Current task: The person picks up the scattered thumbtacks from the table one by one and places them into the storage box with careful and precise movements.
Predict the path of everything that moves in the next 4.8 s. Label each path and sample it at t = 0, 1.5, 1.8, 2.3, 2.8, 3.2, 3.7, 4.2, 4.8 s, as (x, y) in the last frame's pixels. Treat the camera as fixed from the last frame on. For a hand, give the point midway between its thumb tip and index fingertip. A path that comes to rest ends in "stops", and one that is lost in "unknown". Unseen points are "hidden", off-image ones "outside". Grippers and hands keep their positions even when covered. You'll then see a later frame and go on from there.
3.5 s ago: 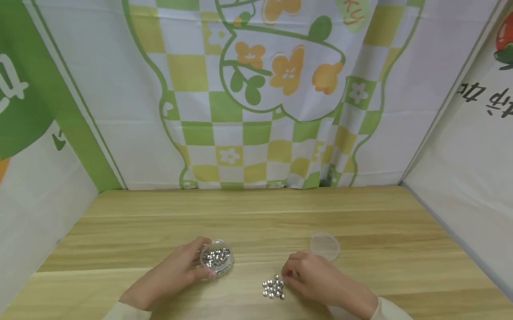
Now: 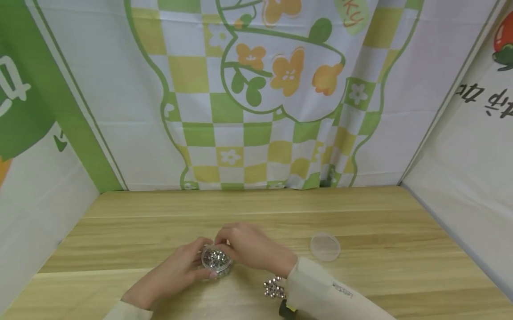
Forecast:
silver thumbtack: hidden (270, 264) (228, 247) hidden hidden hidden hidden hidden hidden
silver thumbtack: hidden (278, 278) (278, 278) (278, 278) (278, 278) (279, 278) (225, 248) hidden hidden
right hand: (211, 246) (261, 261) (225, 247) (218, 249) (266, 268) (270, 272) (221, 248) (236, 253) (270, 276)

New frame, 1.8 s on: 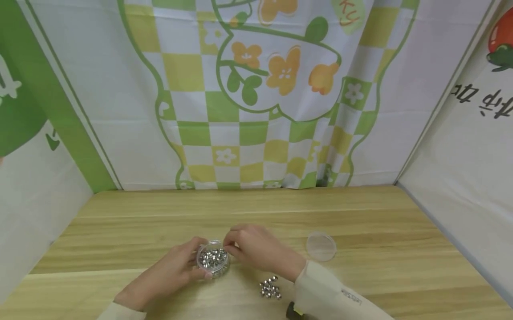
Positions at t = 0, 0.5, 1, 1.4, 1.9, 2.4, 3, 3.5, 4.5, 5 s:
silver thumbtack: (274, 278) (274, 278) (274, 278) (274, 277) (221, 248) hidden hidden hidden hidden hidden
silver thumbtack: hidden hidden hidden hidden (270, 280) (270, 280) (271, 279) (249, 259) hidden hidden
right hand: (220, 247) (213, 249) (262, 268) (266, 272) (216, 248) (232, 253) (265, 276) (244, 257) (258, 271) (259, 278)

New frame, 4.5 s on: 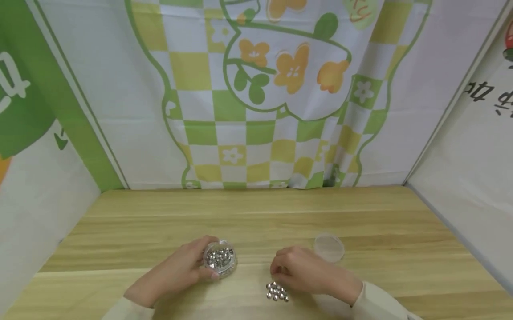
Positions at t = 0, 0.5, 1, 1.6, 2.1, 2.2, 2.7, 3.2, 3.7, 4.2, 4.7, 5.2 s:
silver thumbtack: (274, 284) (273, 283) (238, 258) hidden hidden hidden hidden hidden hidden hidden hidden hidden
silver thumbtack: hidden hidden (267, 286) (267, 286) (267, 286) (266, 285) (241, 256) hidden hidden hidden hidden hidden
silver thumbtack: hidden hidden hidden hidden hidden hidden (272, 285) (272, 285) (272, 285) (272, 284) (240, 251) hidden
right hand: (265, 273) (266, 280) (231, 255) (225, 254) (259, 279) (260, 280) (236, 254) (218, 246) (261, 275) (265, 278) (235, 249) (215, 247)

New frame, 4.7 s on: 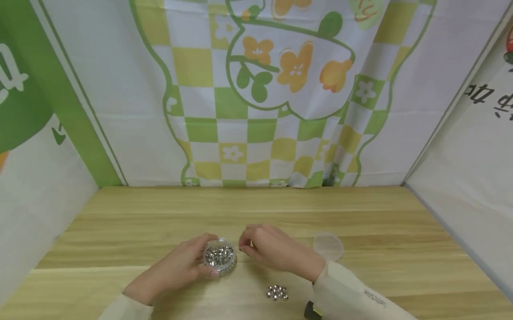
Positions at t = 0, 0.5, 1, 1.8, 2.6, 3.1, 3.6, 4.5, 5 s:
silver thumbtack: hidden hidden (285, 289) (285, 289) (233, 246) hidden hidden hidden hidden
right hand: (235, 247) (215, 245) (265, 266) (276, 286) (229, 244) (230, 243) unknown

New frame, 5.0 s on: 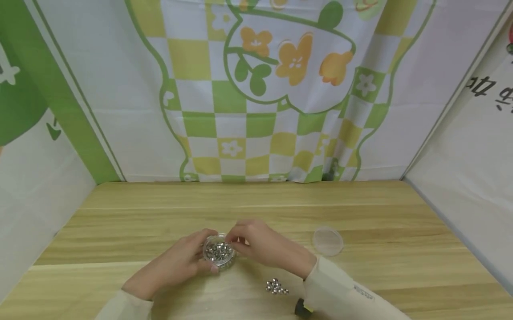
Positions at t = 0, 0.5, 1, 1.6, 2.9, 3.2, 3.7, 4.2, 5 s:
silver thumbtack: (286, 292) (286, 291) (286, 291) (222, 240) hidden hidden hidden hidden hidden
silver thumbtack: hidden hidden hidden (276, 280) (276, 280) (276, 282) (252, 258) hidden hidden

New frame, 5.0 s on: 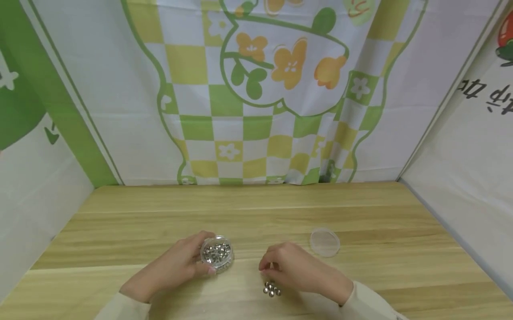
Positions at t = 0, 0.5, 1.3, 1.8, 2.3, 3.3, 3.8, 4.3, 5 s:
silver thumbtack: hidden (270, 281) (207, 242) hidden hidden hidden hidden hidden hidden
silver thumbtack: (278, 292) (278, 292) (278, 292) (278, 292) (276, 292) (213, 248) hidden hidden hidden
right hand: (254, 268) (263, 277) (203, 242) (226, 259) (266, 290) (209, 245) (225, 256) (266, 284) unknown

